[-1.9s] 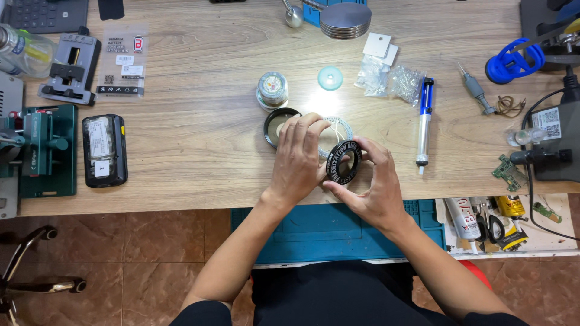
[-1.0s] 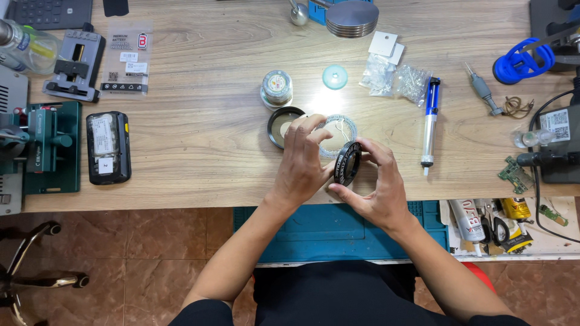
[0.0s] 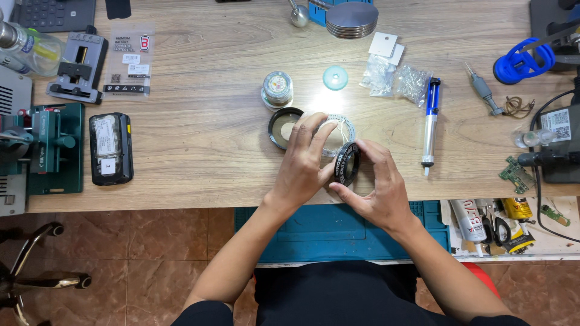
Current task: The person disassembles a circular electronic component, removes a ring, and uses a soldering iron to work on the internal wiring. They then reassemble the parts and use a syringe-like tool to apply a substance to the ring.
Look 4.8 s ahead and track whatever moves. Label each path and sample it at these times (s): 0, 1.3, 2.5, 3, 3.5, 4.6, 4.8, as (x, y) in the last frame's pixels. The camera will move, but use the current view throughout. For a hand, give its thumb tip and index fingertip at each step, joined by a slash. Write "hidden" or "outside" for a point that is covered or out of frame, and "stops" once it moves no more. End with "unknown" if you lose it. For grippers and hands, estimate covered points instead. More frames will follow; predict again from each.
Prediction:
black ring lamp housing with white lettering: (346, 164) (351, 168) (351, 167) (347, 166) (346, 160) (354, 157) (362, 159)
white LED ring board: (333, 136) (335, 140) (340, 140) (338, 136) (337, 134) (346, 134) (356, 133)
left hand: (338, 153)/(334, 122) (339, 132)/(334, 130) (342, 130)/(338, 130) (341, 129)/(338, 128) (339, 122)/(336, 122) (354, 139)/(349, 120) (361, 142)/(359, 119)
right hand: (331, 185)/(358, 139) (351, 181)/(357, 139) (336, 170)/(351, 138) (346, 131)/(346, 131) (350, 130)/(356, 124) (362, 148)/(361, 138) (370, 150)/(371, 140)

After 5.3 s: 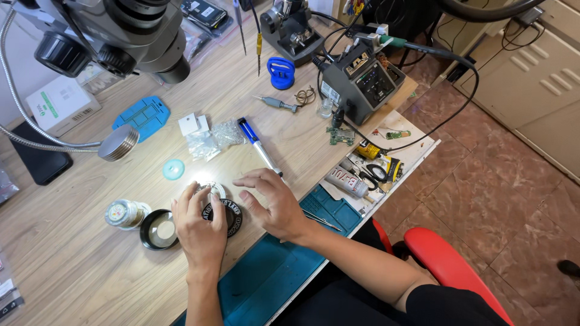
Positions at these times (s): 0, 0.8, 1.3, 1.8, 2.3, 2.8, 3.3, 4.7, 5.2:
black ring lamp housing with white lettering: (223, 217) (226, 215) (227, 213) (223, 209) (222, 210) (220, 210) (212, 216) (193, 227) (192, 229)
white LED ring board: (212, 197) (217, 193) (220, 193) (219, 191) (218, 192) (216, 194) (214, 202) (188, 215) (187, 216)
soldering iron with green and black handle: (403, 43) (403, 43) (401, 47) (399, 46) (397, 46) (407, 44) (396, 133) (243, 211) (240, 205)
left hand: (214, 196)/(211, 190) (237, 198)/(215, 184) (241, 198)/(218, 185) (234, 198)/(220, 187) (233, 197)/(219, 188) (230, 197)/(217, 189) (222, 195)/(212, 197) (198, 213)/(194, 212) (205, 218)/(192, 213)
right hand: (243, 193)/(235, 183) (386, 82)/(390, 72) (387, 49)/(402, 43) (388, 47)/(394, 41) (391, 41)/(391, 41) (407, 42)/(405, 41) (389, 128)/(392, 126) (237, 218)/(223, 208) (231, 212)/(222, 200)

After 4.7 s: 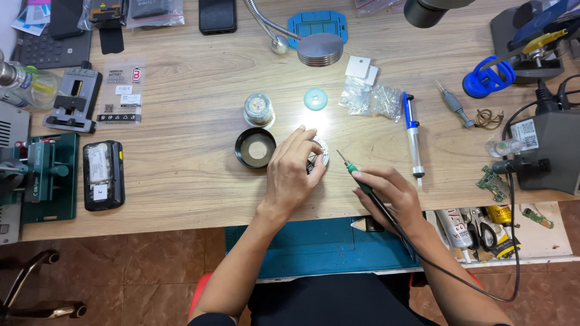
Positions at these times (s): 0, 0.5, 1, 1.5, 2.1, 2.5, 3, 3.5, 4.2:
soldering iron with green and black handle: (367, 188) (368, 181) (360, 181) stops
right hand: (355, 189)/(354, 174) (356, 181)/(356, 164) (352, 184)/(351, 168) (349, 183)/(349, 168) stops

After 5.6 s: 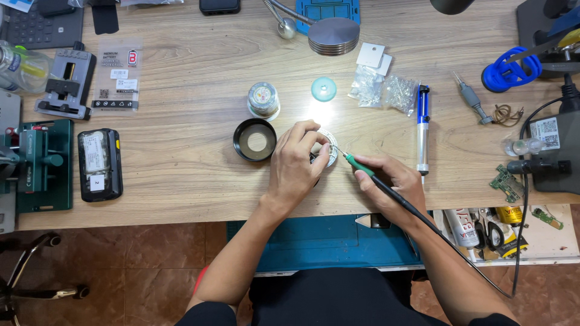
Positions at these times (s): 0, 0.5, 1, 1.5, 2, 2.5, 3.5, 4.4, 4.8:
black ring lamp housing with white lettering: (311, 167) (310, 166) (310, 166) (311, 166) (311, 165) (313, 166) hidden (289, 148) (283, 150)
soldering iron with green and black handle: (370, 175) (369, 175) (370, 174) (381, 171) (389, 167) (384, 171) (380, 171) (383, 162) (379, 163)
left hand: (326, 145)/(323, 147) (327, 145)/(323, 147) (326, 145)/(323, 148) (326, 148)/(322, 148) (330, 162)/(326, 147) (332, 162)/(327, 151) (322, 164)/(327, 153) (323, 156)/(327, 152) (322, 166)/(316, 159)
right hand: (359, 172)/(358, 157) (357, 171)/(355, 157) (359, 170)/(358, 158) (362, 165)/(361, 148) (373, 163)/(371, 151) (365, 165)/(369, 155) (364, 168)/(365, 156) (368, 161)/(366, 149) (364, 161)/(362, 148)

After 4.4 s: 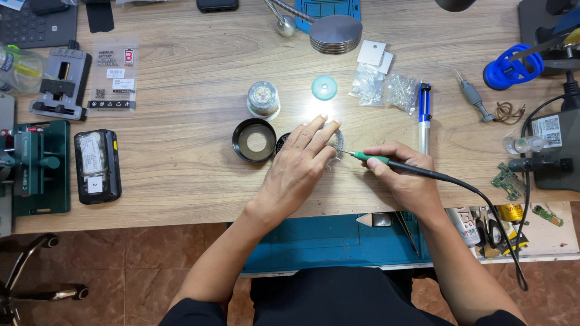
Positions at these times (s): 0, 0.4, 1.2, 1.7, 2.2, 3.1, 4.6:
black ring lamp housing with white lettering: (290, 148) (284, 149) (308, 160) (317, 169) (319, 171) (313, 172) (288, 163)
soldering iron with green and black handle: (386, 161) (382, 162) (476, 194) outside outside outside hidden
left hand: (325, 156)/(330, 152) (324, 165)/(318, 158) (338, 169)/(328, 148) (352, 183)/(338, 138) (344, 174)/(333, 146) (343, 177)/(334, 147) (307, 183)/(288, 136)
right hand: (370, 160)/(368, 148) (366, 160)/(364, 147) (454, 183)/(463, 168) outside outside outside (324, 173)/(322, 122)

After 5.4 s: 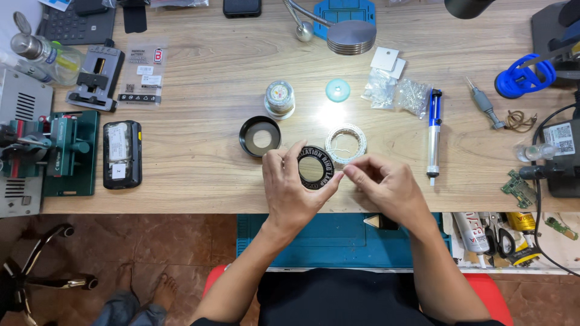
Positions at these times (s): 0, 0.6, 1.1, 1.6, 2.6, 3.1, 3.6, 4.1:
black ring lamp housing with white lettering: (313, 168) (323, 164) (324, 164) (321, 164) (320, 167) (320, 169) (320, 171) (311, 166)
left hand: (338, 174)/(304, 141) (349, 172)/(315, 138) (349, 174)/(318, 137) (335, 182)/(323, 134) (304, 163)/(333, 141) (306, 169)/(333, 142) (308, 171)/(335, 144) (328, 154)/(333, 149)
right hand: (347, 169)/(345, 169) (375, 141)/(360, 144) (360, 134)/(357, 133) (359, 144)/(357, 147) (347, 146)/(343, 138) (350, 142)/(345, 135) (351, 145)/(348, 137) (345, 145)/(343, 139)

